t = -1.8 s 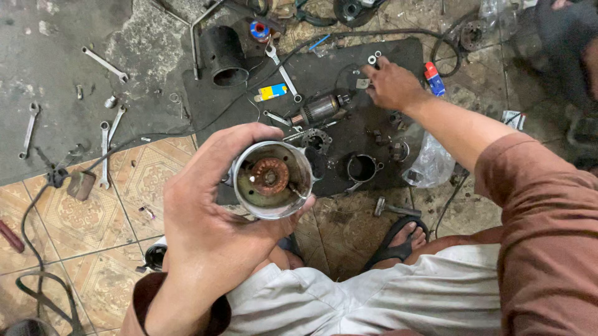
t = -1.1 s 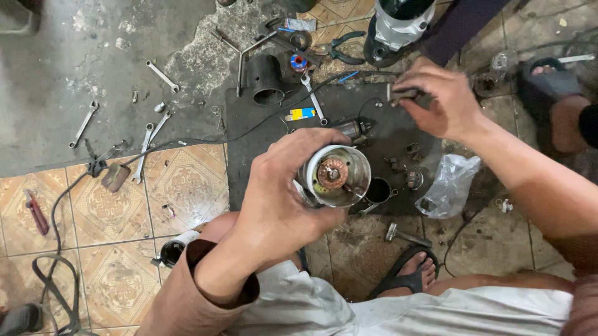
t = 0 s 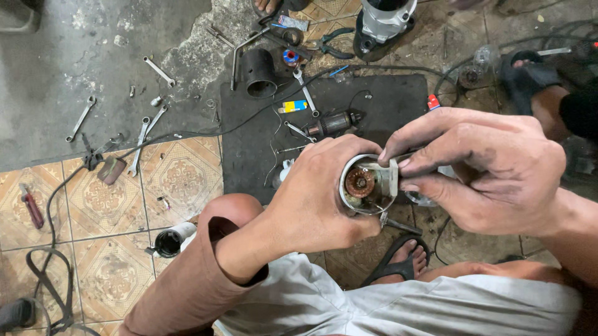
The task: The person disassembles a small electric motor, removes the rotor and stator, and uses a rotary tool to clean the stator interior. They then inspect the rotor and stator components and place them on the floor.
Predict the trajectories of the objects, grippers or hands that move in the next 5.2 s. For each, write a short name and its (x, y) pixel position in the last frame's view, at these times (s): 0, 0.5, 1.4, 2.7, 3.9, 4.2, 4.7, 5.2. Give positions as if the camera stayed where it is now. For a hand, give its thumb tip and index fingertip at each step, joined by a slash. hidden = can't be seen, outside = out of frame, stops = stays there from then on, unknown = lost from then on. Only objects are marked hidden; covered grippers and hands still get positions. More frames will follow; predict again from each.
white cylindrical motor housing with copper core: (367, 185) (374, 191) (373, 204) (369, 193) (371, 202) (366, 193) (373, 182) (390, 200)
small metal contact plate with rod: (392, 176) (391, 170) (405, 218) (398, 197) (388, 142) hidden hidden hidden
left hand: (371, 221)/(378, 161) (375, 226)/(382, 163) (375, 234)/(392, 176) (371, 225)/(384, 165) (368, 234)/(393, 177) (365, 225)/(384, 169) (378, 217)/(385, 168) (391, 241)/(396, 197)
right hand: (405, 175)/(412, 163) (405, 168)/(410, 156) (416, 218)/(422, 198) (421, 188)/(418, 183) (380, 150)/(377, 140) (378, 132)/(377, 115) (408, 168)/(394, 141) (405, 183)/(398, 164)

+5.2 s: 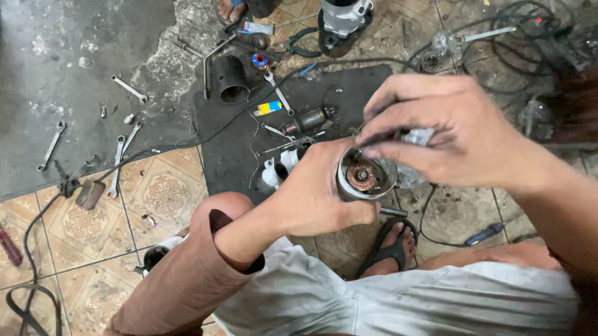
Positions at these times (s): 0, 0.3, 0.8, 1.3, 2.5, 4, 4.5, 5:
white cylindrical motor housing with copper core: (366, 173) (334, 158) (295, 143) (336, 151) (340, 142) (344, 147) stops
soldering iron with dark blue handle: (488, 232) (488, 232) (488, 232) (488, 232) (504, 102) (420, 143) stops
left hand: (372, 210)/(372, 169) (348, 190)/(348, 165) (309, 173)/(307, 152) (349, 179)/(342, 150) (355, 168)/(348, 151) (349, 174)/(344, 163) (348, 174)/(343, 164) (347, 173)/(340, 159)
right hand: (376, 152)/(367, 134) (491, 74)/(491, 65) (480, 210)/(480, 212) (476, 238)/(492, 241) (525, 125)/(517, 116) (438, 159)/(438, 139) stops

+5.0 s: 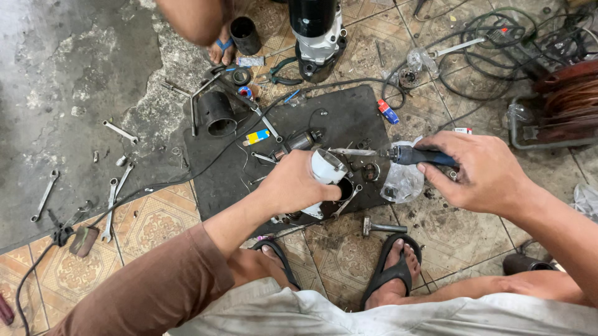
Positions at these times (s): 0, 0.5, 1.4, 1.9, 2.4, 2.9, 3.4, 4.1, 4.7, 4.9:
white cylindrical motor housing with copper core: (328, 167) (324, 167) (322, 173) (327, 168) (315, 159) (312, 156) stops
soldering iron with dark blue handle: (404, 155) (399, 160) (413, 147) (429, 121) (417, 138) (406, 153) (405, 154) (404, 154) (409, 143) (429, 127)
left hand: (336, 192)/(328, 178) (332, 192)/(326, 187) (329, 198)/(321, 190) (333, 195)/(325, 174) (324, 183)/(317, 171) (324, 178)/(315, 173) (322, 177)/(312, 175) (323, 178)/(313, 174) (321, 179)/(313, 177) (321, 180)/(311, 178)
right hand: (423, 169)/(421, 148) (416, 174)/(414, 153) (431, 161)/(430, 145) (438, 129)/(443, 118) (439, 151)/(436, 132) (429, 167)/(424, 145) (427, 168)/(419, 144) (427, 167)/(421, 146) (431, 152)/(431, 136) (449, 142)/(452, 123)

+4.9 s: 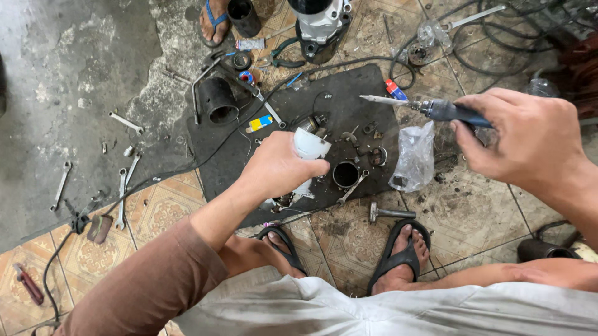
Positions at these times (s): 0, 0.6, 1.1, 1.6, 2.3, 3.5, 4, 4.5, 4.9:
white cylindrical motor housing with copper core: (310, 145) (314, 146) (310, 147) (315, 154) (281, 194) hidden hidden (111, 296) (101, 257)
soldering iron with dark blue handle: (437, 109) (425, 124) (406, 148) (510, 71) (562, 184) (498, 236) (460, 242) stops
left hand: (321, 168)/(312, 166) (320, 169)/(309, 169) (316, 170)/(300, 160) (317, 173)/(300, 146) (336, 198)/(346, 150) (346, 216)/(346, 168) (354, 209)/(356, 158) (363, 241)/(369, 178) (366, 227)/(370, 159)
right hand: (458, 125)/(462, 105) (443, 143)/(442, 121) (427, 165)/(424, 139) (524, 87)/(526, 77) (560, 169)/(559, 183) (540, 191)/(555, 197) (531, 126)/(555, 97) (399, 207)/(393, 146) (393, 195)/(390, 134)

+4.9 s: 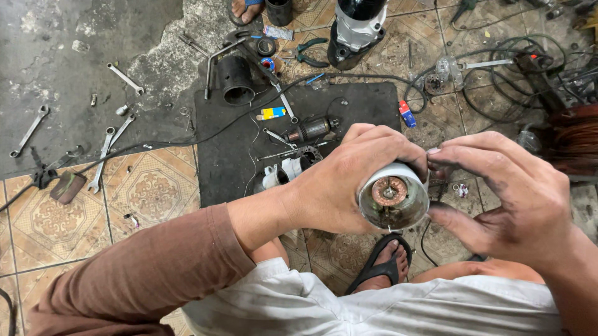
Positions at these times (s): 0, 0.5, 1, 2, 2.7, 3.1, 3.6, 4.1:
white cylindrical motor housing with copper core: (392, 197) (411, 195) (434, 196) (385, 190) (378, 206) stops
round black end cap with two copper contacts: (382, 171) (382, 171) (382, 171) (382, 171) (382, 171) (381, 170) (400, 134) (429, 181)
left hand: (400, 232)/(424, 169) (400, 225)/(423, 162) (404, 217)/(422, 153) (355, 209)/(342, 114) (352, 206)/(340, 113) (340, 203)/(329, 119) (331, 167)/(332, 138) (371, 193)/(385, 147)
right hand: (427, 207)/(444, 149) (428, 205)/(442, 151) (426, 211)/(440, 157) (374, 194)/(390, 166) (378, 164)/(387, 162) (375, 180)/(374, 154) (399, 152)/(406, 108) (414, 195)/(431, 149)

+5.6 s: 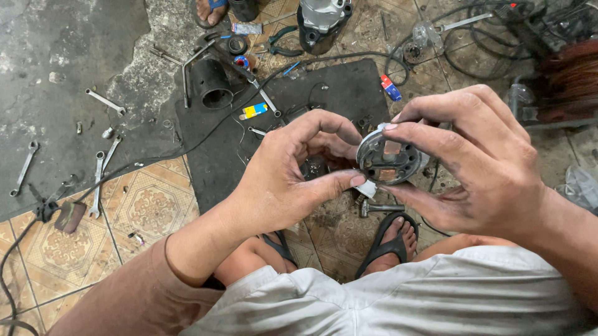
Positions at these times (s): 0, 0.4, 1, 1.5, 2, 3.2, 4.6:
round black end cap with two copper contacts: (389, 158) (388, 158) (383, 153) (368, 142) (361, 144) (355, 148) (360, 160)
left hand: (358, 182)/(356, 140) (359, 183)/(355, 139) (359, 170)/(358, 135) (365, 184)/(357, 120) (349, 181)/(358, 121) (353, 189)/(365, 115) (350, 194)/(378, 128)
right hand: (387, 181)/(394, 126) (386, 182)/(393, 124) (392, 190)/(392, 113) (367, 170)/(381, 112) (388, 170)/(382, 120) (383, 172)/(383, 118) (389, 175)/(398, 127)

